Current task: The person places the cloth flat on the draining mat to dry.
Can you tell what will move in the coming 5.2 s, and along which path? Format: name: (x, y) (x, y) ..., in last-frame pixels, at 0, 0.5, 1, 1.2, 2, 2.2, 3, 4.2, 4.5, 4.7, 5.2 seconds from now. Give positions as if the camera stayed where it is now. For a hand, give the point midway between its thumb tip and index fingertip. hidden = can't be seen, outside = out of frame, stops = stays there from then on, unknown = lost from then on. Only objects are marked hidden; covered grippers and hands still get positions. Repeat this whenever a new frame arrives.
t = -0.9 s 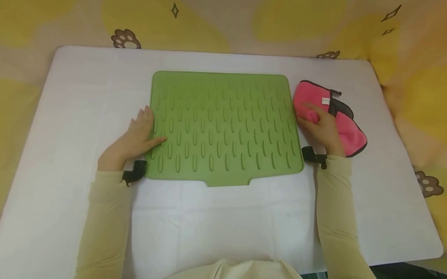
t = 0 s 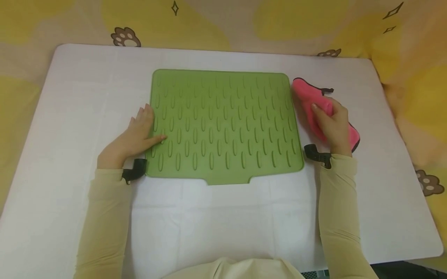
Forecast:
pink cloth with dark trim: (321, 111) (308, 109) (297, 108) (295, 108) (283, 109) (280, 109) (267, 113) (226, 97) (226, 91) (232, 105) (238, 119)
right hand: (310, 102) (307, 98) (297, 98) (295, 98) (284, 102) (281, 103) (265, 106) (231, 83) (243, 71) (249, 84) (257, 107)

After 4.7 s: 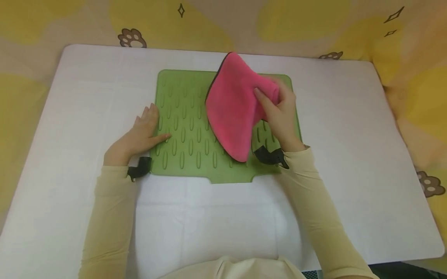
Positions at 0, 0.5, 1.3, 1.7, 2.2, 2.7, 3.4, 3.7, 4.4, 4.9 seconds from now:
pink cloth with dark trim: (236, 105) (242, 119) (241, 124) (244, 124) (244, 125) (246, 126) (239, 122) (228, 119) (232, 121) (227, 116)
right hand: (254, 84) (261, 107) (252, 120) (264, 111) (271, 89) (264, 93) (267, 100) (268, 101) (278, 99) (275, 102)

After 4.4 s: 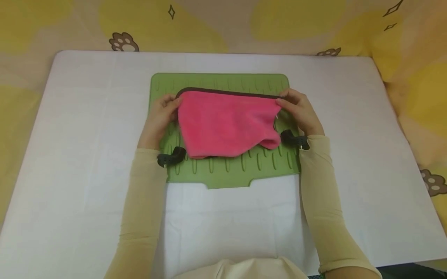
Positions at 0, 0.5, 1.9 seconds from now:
pink cloth with dark trim: (227, 123) (222, 119) (220, 104)
left hand: (181, 100) (168, 94) (167, 79)
right hand: (273, 100) (271, 103) (273, 72)

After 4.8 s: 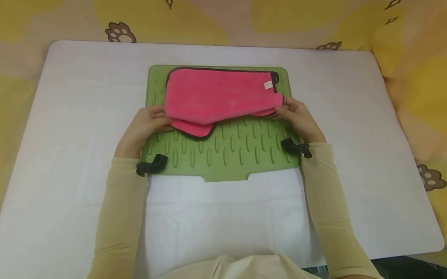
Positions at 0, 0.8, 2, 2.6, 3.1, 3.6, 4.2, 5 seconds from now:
left hand: (170, 117) (169, 110) (170, 111) (174, 124) (171, 124) (168, 122) (170, 133) (166, 131)
right hand: (270, 105) (277, 102) (281, 95) (267, 116) (269, 120) (273, 120) (268, 125) (273, 133)

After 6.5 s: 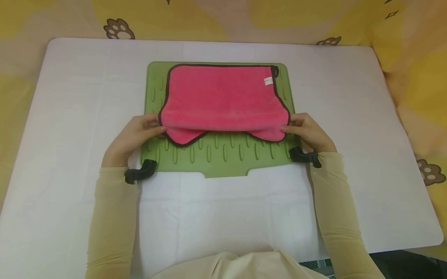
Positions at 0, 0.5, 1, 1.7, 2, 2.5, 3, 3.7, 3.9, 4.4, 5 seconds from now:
pink cloth with dark trim: (223, 102) (223, 104) (223, 105) (224, 106) (223, 108) (223, 108) (224, 110) stops
left hand: (163, 127) (164, 132) (165, 137) (160, 139) (164, 141) (166, 141) (163, 145) (163, 145) (162, 144) (163, 147) (162, 131)
right hand: (276, 128) (279, 130) (276, 131) (282, 135) (282, 139) (282, 138) (283, 137) (289, 142) (290, 141) (290, 140) (280, 119)

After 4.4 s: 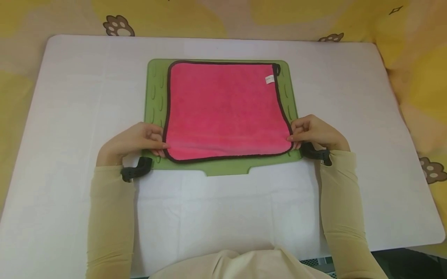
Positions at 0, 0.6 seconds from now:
left hand: (164, 146) (163, 129)
right hand: (292, 139) (281, 117)

